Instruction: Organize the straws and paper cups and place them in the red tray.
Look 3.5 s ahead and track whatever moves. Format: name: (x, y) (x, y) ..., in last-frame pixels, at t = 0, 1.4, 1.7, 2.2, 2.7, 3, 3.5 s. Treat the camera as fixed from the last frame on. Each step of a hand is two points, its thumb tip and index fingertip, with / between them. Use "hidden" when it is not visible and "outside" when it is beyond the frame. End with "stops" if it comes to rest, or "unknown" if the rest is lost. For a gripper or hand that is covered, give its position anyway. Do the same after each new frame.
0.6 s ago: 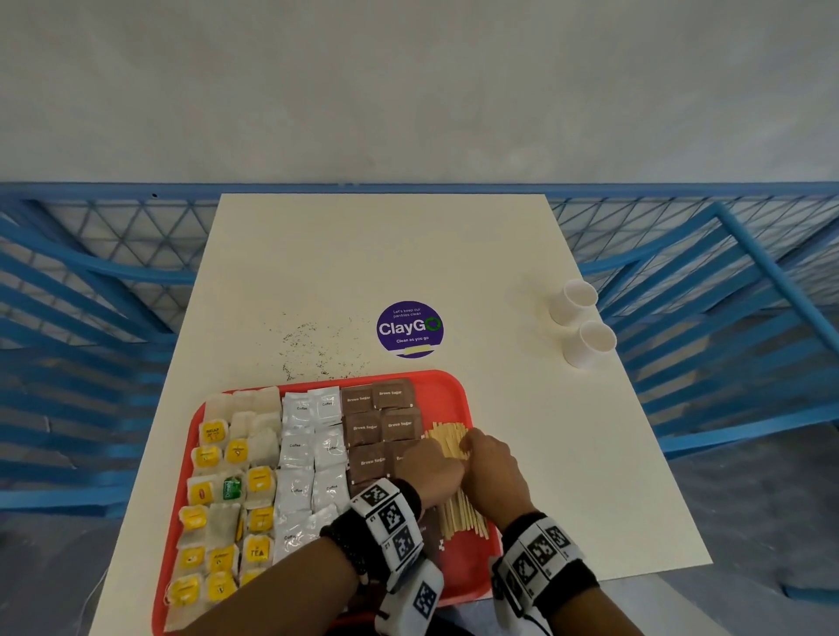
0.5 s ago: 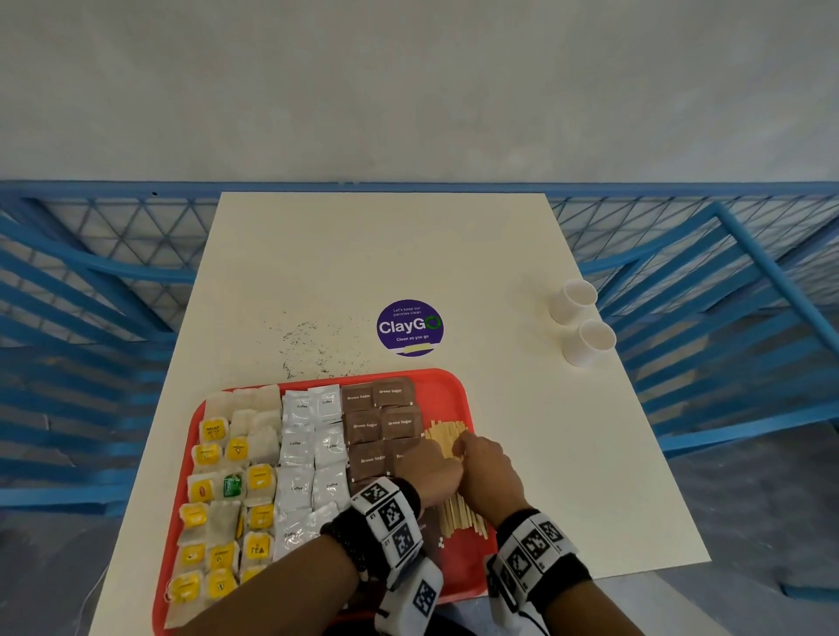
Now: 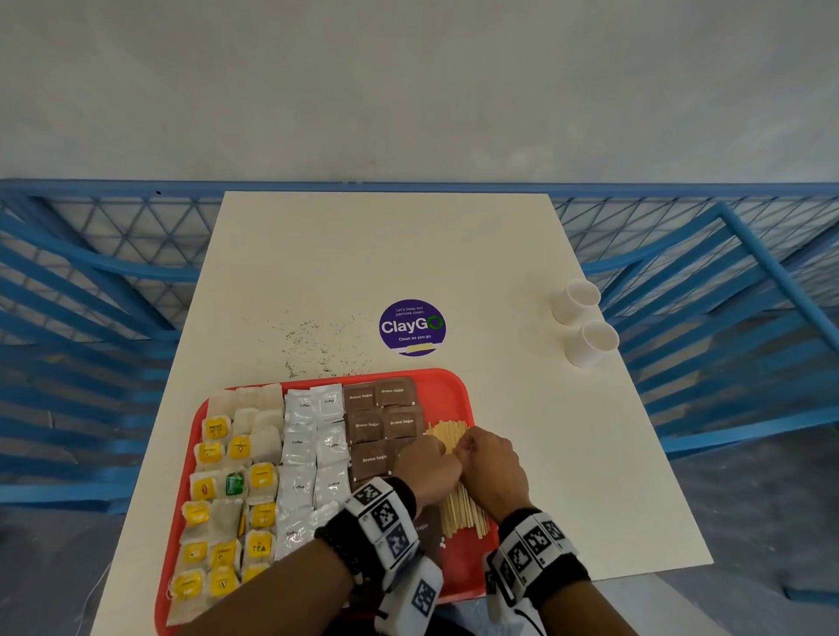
bundle of tan straws: (458, 480) (424, 376) (418, 357) (422, 356) (429, 339) stops
red tray with sachets: (329, 496) (316, 383) (312, 362) (315, 362) (323, 355) stops
white paper cup: (591, 344) (591, 344) (591, 344) (591, 344) (591, 344) (583, 358) (605, 400)
left hand: (450, 463)/(450, 472) (174, 466)/(182, 471) (175, 435)/(183, 444) (178, 439)/(183, 447) (361, 318)/(358, 326) (548, 304)/(537, 298) (574, 309)/(567, 275)
right hand: (465, 450)/(461, 450) (458, 431)/(456, 436) (450, 407)/(449, 412) (449, 404)/(450, 411) (567, 341)/(617, 326) (565, 363)/(591, 340) (580, 406)/(616, 377)

